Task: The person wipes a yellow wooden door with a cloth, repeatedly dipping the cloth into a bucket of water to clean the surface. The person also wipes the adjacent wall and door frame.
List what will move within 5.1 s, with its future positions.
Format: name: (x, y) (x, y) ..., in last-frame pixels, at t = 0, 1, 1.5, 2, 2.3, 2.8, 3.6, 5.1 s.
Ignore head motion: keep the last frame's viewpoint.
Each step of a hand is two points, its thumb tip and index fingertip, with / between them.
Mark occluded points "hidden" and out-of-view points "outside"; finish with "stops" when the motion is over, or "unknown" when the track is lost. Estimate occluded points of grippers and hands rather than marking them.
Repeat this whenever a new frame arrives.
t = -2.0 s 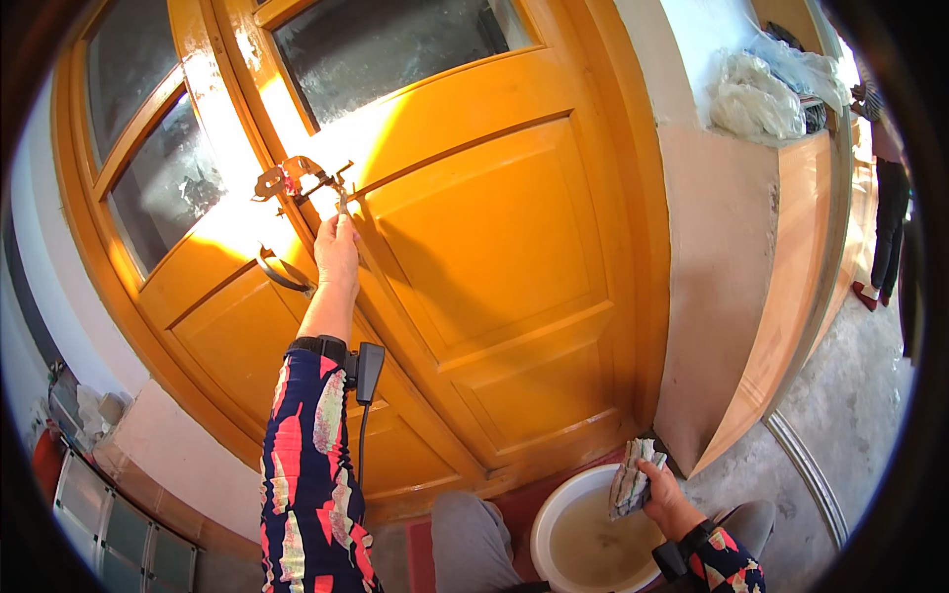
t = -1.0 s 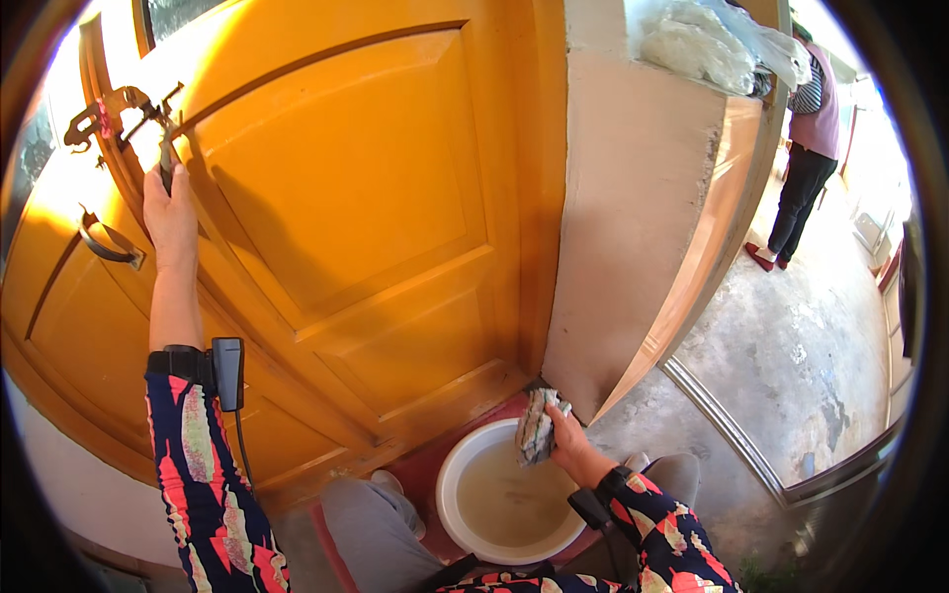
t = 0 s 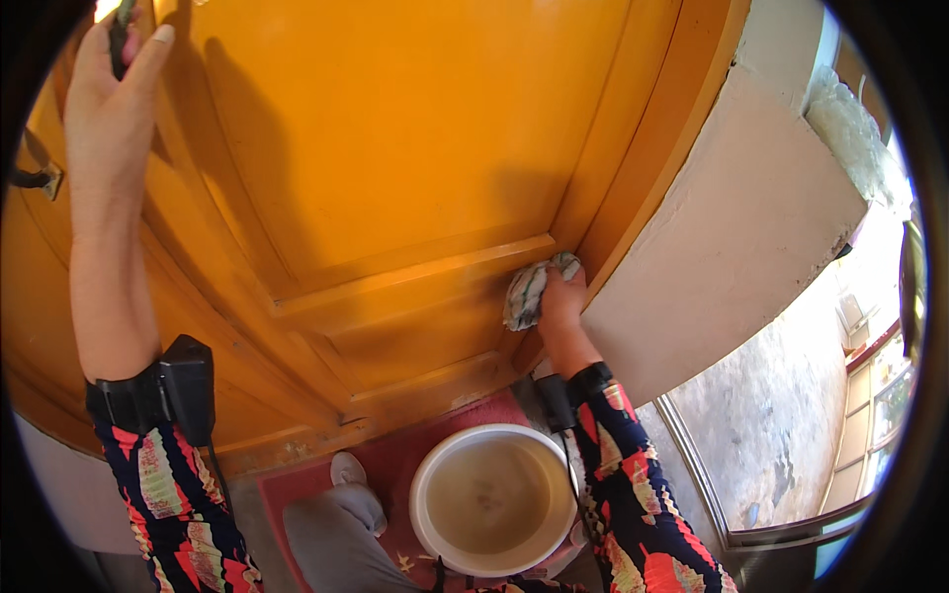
grey cloth with green stripes: (534, 291) (552, 438) (561, 441) (559, 437) (558, 432) (558, 440) (538, 444) (440, 414)
yellow wooden door leaf: (393, 126) (393, 120) (373, 105) (365, 111) (374, 114) (396, 118) stops
left hand: (160, 29)/(141, 16) (194, 66)/(173, 46) (188, 76)/(168, 52) (190, 80)/(170, 52) (179, 56)/(170, 40) (548, 472)/(545, 438) (530, 451)/(544, 454) (437, 396)/(436, 375)
right hand: (549, 264)/(558, 255) (567, 425)/(551, 406) (574, 419)/(567, 412) (571, 420)/(566, 410) (568, 418)/(568, 406) (571, 452)/(573, 413) (521, 490)/(544, 432) (450, 424)/(446, 403)

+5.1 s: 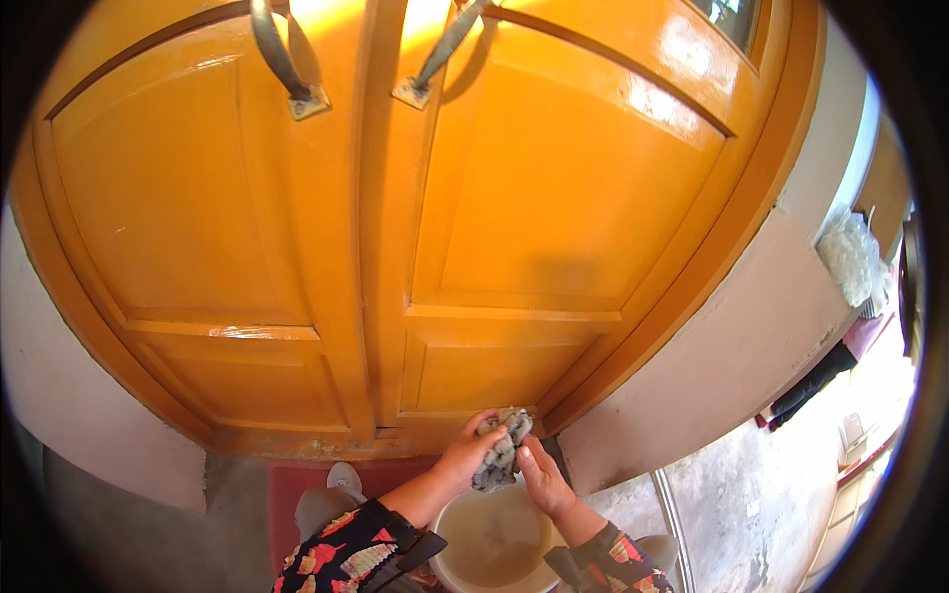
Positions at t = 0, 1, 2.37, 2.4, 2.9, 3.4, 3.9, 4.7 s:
grey cloth with green stripes: (501, 445) (494, 417) (561, 370) (570, 378) (506, 537) (496, 542) (499, 544) (503, 547)
yellow wooden door leaf: (549, 185) (549, 185) (524, 211) (524, 209) (489, 247) stops
left hand: (504, 428)/(500, 412) (470, 393)/(494, 393) (472, 438)/(471, 434) (472, 437)/(471, 433) (473, 432)/(470, 428) (455, 449)/(459, 446) (457, 467)/(462, 464) (501, 497)/(497, 485)
right hand: (515, 453)/(510, 435) (482, 440)/(501, 401) (555, 382)/(564, 365) (570, 387)/(580, 370) (522, 514)/(530, 512) (484, 569)/(490, 539) (487, 563)/(486, 547) (522, 544)/(517, 533)

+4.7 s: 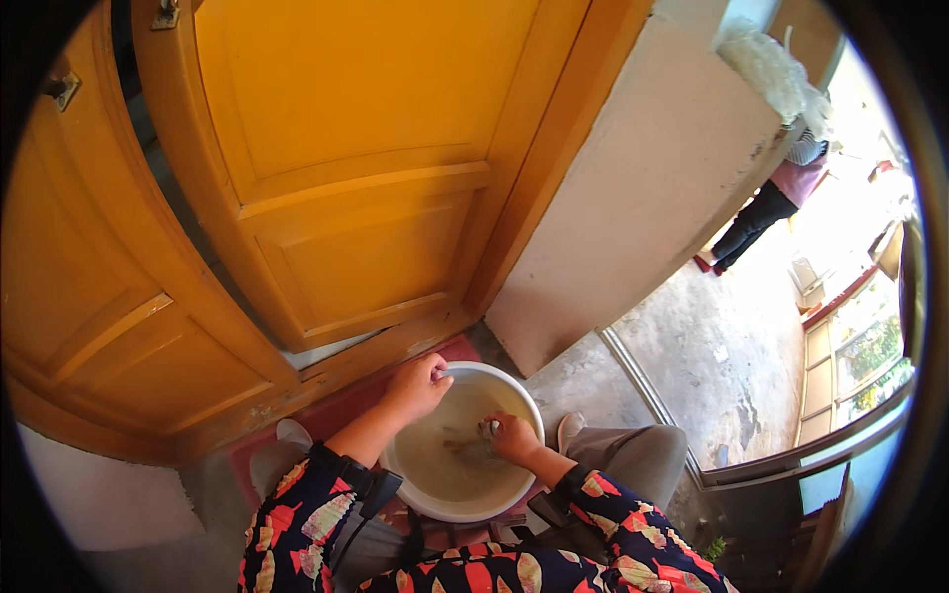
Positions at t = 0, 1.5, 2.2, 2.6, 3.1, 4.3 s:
grey cloth with green stripes: (477, 440) (482, 430) (501, 421) (492, 416) (509, 454) (503, 445)
left hand: (450, 381)/(442, 369) (479, 443)/(463, 390) (480, 416)/(481, 419) (474, 401)/(479, 412) (499, 445)/(499, 424) (486, 420)/(512, 387)
right hand: (495, 430)/(485, 421) (506, 395)/(482, 401) (512, 389)/(505, 395) (519, 377)/(502, 388) (518, 399)/(471, 407) (501, 452)/(479, 476)

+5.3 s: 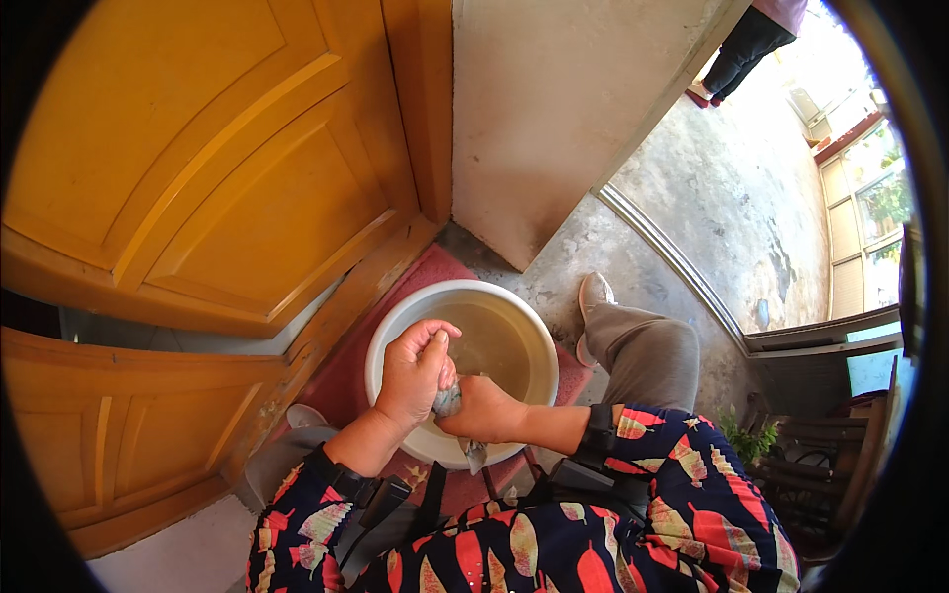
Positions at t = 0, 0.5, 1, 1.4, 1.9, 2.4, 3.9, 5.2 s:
grey cloth with green stripes: (449, 400) (435, 380) (430, 402) (425, 400) (428, 385) (416, 362) (427, 389) (419, 339)
left hand: (444, 333)/(456, 338) (401, 314)/(421, 323) (380, 353)/(425, 291) (427, 330)/(435, 327) (427, 318)/(432, 319) (386, 302)/(393, 306) (430, 334)/(441, 333) (407, 347)/(390, 306)
right hand: (443, 423)/(451, 417) (432, 420)/(435, 366) (455, 410)/(451, 456) (411, 425)/(411, 423) (417, 408)/(424, 400) (421, 396)/(435, 362) (421, 422)/(432, 419) (436, 367)/(443, 334)

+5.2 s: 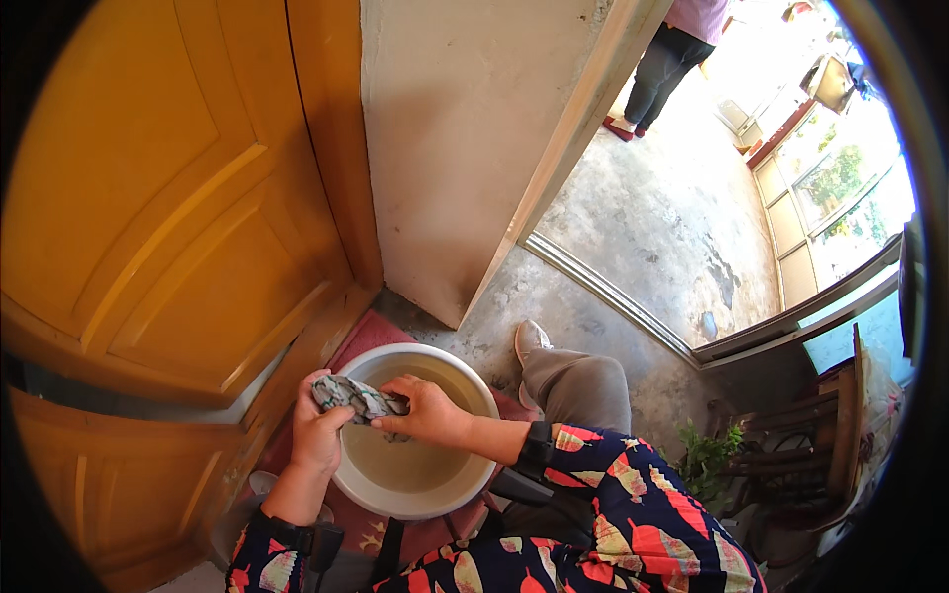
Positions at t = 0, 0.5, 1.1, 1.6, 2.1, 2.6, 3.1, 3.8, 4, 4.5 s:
grey cloth with green stripes: (357, 400) (384, 408) (370, 415) (366, 419) (360, 404) (372, 396) (353, 384) (321, 368) (390, 387) (374, 375)
left hand: (347, 409)/(328, 372) (344, 416)/(336, 377) (363, 417)/(365, 391) (357, 402)/(358, 382) (322, 389)/(338, 385) (318, 386)/(333, 378) (287, 383)/(308, 368) (365, 412)/(351, 399) (389, 427)/(375, 392) (365, 409)/(354, 395)
right hand: (375, 425)/(378, 394) (406, 377)/(390, 386) (404, 378)/(400, 349) (381, 392)/(372, 425) (376, 395)/(373, 407) (391, 370)/(377, 373) (405, 367)/(383, 363) (379, 395)/(369, 400) (376, 392)/(365, 405) (389, 433)/(384, 426)

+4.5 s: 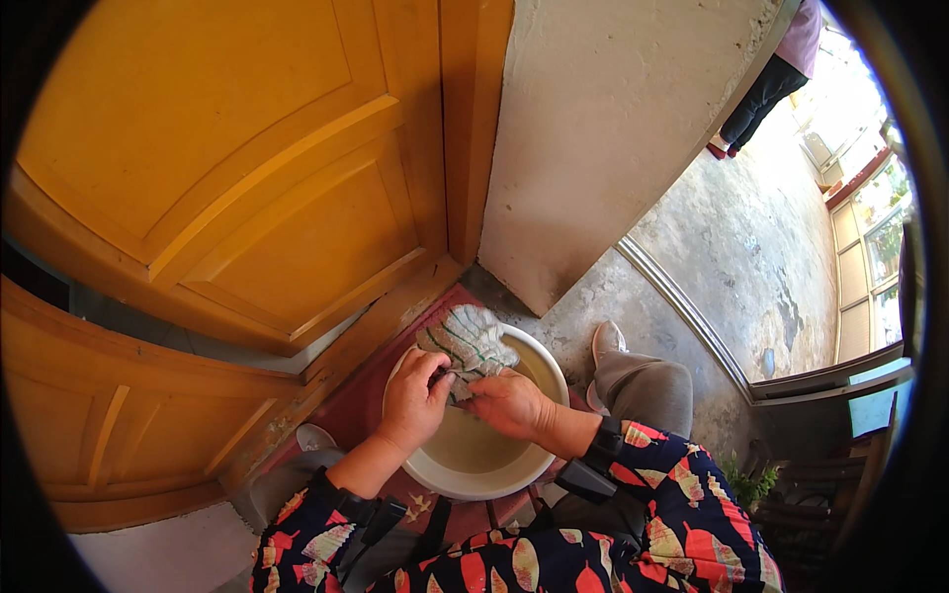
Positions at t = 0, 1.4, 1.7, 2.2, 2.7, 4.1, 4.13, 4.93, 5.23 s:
grey cloth with green stripes: (467, 348) (446, 370) (434, 369) (452, 372) (462, 358) (466, 383) (461, 377) (454, 369) (446, 365)
left hand: (452, 381)/(444, 365) (365, 337)/(370, 332) (339, 330)/(346, 324) (429, 350)/(426, 340) (469, 413)/(458, 379) (404, 352)/(407, 336) (401, 351)/(404, 336) (402, 364)/(401, 323) (405, 371)/(404, 331)
right hand: (469, 408)/(465, 400) (503, 364)/(493, 359) (514, 359)/(502, 356) (496, 343)/(453, 370) (482, 340)/(455, 358) (498, 336)/(494, 312) (498, 338)/(498, 311) (493, 352)/(475, 332) (496, 346)/(483, 323)

